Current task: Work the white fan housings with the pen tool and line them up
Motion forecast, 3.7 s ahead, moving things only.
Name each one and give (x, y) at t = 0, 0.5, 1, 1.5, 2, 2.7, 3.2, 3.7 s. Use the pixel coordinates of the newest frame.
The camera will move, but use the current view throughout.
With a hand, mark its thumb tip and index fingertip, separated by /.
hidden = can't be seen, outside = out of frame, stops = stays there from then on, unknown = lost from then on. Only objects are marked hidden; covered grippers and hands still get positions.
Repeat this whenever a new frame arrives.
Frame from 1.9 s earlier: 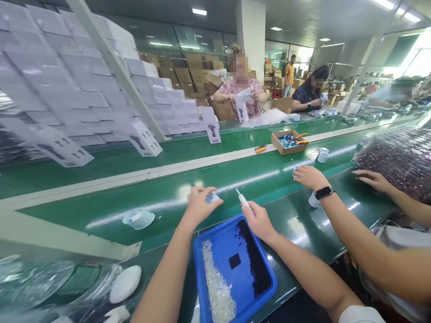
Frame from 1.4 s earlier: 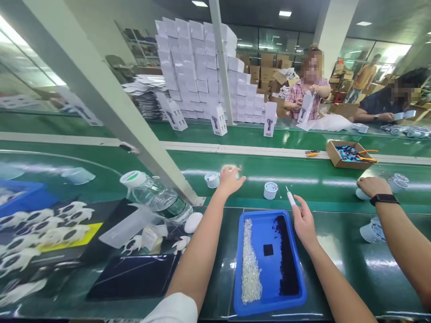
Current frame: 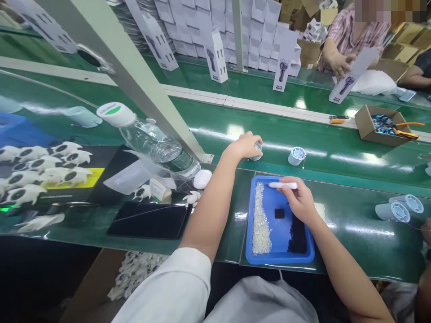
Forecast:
white pen tool: (283, 185) (281, 186) (290, 200) (289, 198) (284, 205) (314, 175) (315, 177) (298, 179)
white round fan housing: (256, 151) (250, 148) (251, 146) (255, 136) (262, 114) (296, 148) (301, 153) (307, 161)
left hand: (259, 155)/(261, 147) (257, 143)/(250, 140) (254, 133)/(255, 137) (260, 136)/(256, 126) (255, 100)/(264, 106) (299, 141)/(294, 144) (303, 147)/(297, 148) (305, 148)/(292, 156)
right hand: (281, 186)/(280, 183) (280, 185)/(279, 183) (285, 194)/(287, 200) (284, 194)/(287, 199) (276, 206)/(280, 209) (316, 181)/(315, 172) (315, 180)/(311, 171) (300, 182)/(285, 180)

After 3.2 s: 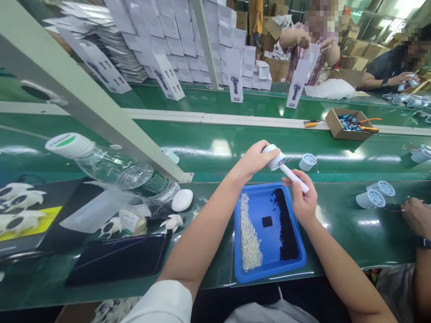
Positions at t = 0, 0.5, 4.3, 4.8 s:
white pen tool: (294, 178) (279, 182) (288, 175) (293, 174)
white round fan housing: (274, 157) (279, 165) (294, 178) (294, 178)
white round fan housing: (170, 156) (170, 156) (170, 156) (229, 153)
left hand: (278, 151)/(272, 154) (279, 152)/(270, 162) unknown
right hand: (294, 180)/(290, 173) (281, 185)/(268, 186) (287, 177)/(284, 173) (290, 175)/(289, 174)

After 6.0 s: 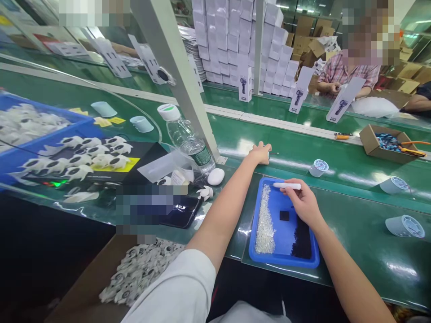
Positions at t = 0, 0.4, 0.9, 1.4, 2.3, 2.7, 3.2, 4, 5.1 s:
white pen tool: (287, 186) (287, 186) (306, 186) (298, 189) (301, 192) (296, 198) (325, 176) (309, 180) (310, 186)
white round fan housing: (267, 154) (270, 153) (275, 150) (286, 126) (291, 132) (295, 136) (304, 151) (319, 160) (300, 165)
left hand: (266, 165)/(270, 152) (269, 163)/(275, 153) (278, 158)/(278, 141) (292, 115)/(284, 120) (294, 113)/(288, 122) (301, 123)/(292, 128) (317, 147)/(300, 145) (312, 142)/(299, 156) (291, 157)/(292, 149)
right hand: (284, 187)/(284, 183) (286, 186)/(286, 185) (304, 178)/(307, 187) (294, 184)/(296, 189) (302, 189)/(297, 187) (293, 198)/(295, 196) (327, 178)/(324, 174) (308, 182)/(296, 182) (304, 184)/(310, 185)

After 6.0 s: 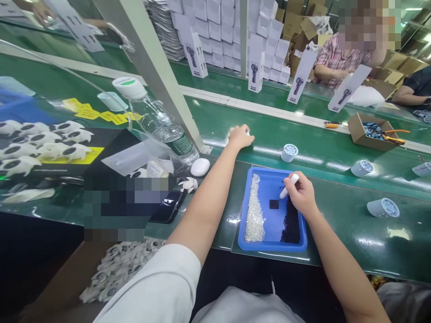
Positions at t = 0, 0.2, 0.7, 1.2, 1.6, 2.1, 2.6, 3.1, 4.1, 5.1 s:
white pen tool: (289, 186) (285, 184) (294, 184) (286, 183) (280, 193) (312, 165) (312, 167) (312, 167) (300, 166) (299, 166)
white round fan housing: (245, 135) (246, 135) (254, 139) (270, 116) (282, 112) (307, 140) (312, 139) (319, 138) (365, 153) (349, 170)
left hand: (252, 140)/(250, 134) (254, 141)/(251, 134) (257, 148)/(257, 135) (273, 115)/(266, 105) (281, 106)/(279, 109) (296, 130)/(291, 134) (298, 133)/(292, 136) (301, 135)/(296, 139) (316, 146)/(299, 144) (264, 140)/(260, 143)
right hand: (283, 178)/(287, 186) (283, 181)/(285, 185) (289, 176)/(293, 185) (281, 180)/(284, 186) (275, 189)/(280, 195) (313, 167)/(309, 161) (313, 167)/(309, 162) (311, 169)/(308, 162) (298, 170)/(290, 175) (295, 168)/(292, 167)

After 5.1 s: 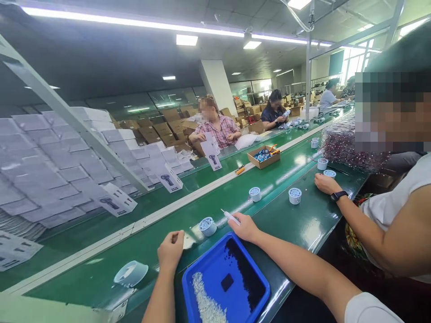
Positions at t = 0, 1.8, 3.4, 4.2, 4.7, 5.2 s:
white pen tool: (231, 217) (240, 212) (239, 214) (212, 250) stops
white round fan housing: (131, 273) (164, 249) (178, 241) (188, 234) (192, 232) (193, 228)
left hand: (183, 231)/(182, 236) (168, 242)/(168, 245) (183, 235)/(181, 232) (194, 228)/(196, 221) (201, 225)/(201, 217) (202, 225)/(205, 214)
right hand: (229, 223)/(228, 224) (238, 217)/(235, 216) (231, 216)/(229, 215) (206, 253)/(212, 247) stops

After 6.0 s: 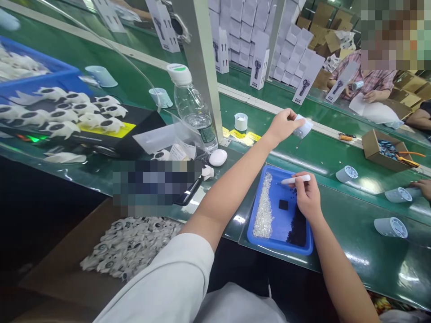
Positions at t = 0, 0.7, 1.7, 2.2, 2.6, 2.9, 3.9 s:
white pen tool: (296, 179) (306, 179) (327, 176) (330, 173) (313, 173) (318, 173) (335, 172)
white round fan housing: (302, 127) (299, 118) (307, 140) (314, 148) (319, 153) (322, 154) (317, 161)
left hand: (302, 120)/(295, 121) (295, 103)/(296, 105) (313, 126)/(306, 133) (321, 139)/(311, 141) (319, 132)/(307, 146) (327, 142)/(316, 150) (281, 152)/(280, 147)
right hand: (297, 177)/(294, 178) (304, 173)/(305, 180) (331, 179)/(330, 176) (330, 174)/(327, 169) (310, 177)/(301, 176) (319, 177)/(304, 173) (334, 171)/(322, 177)

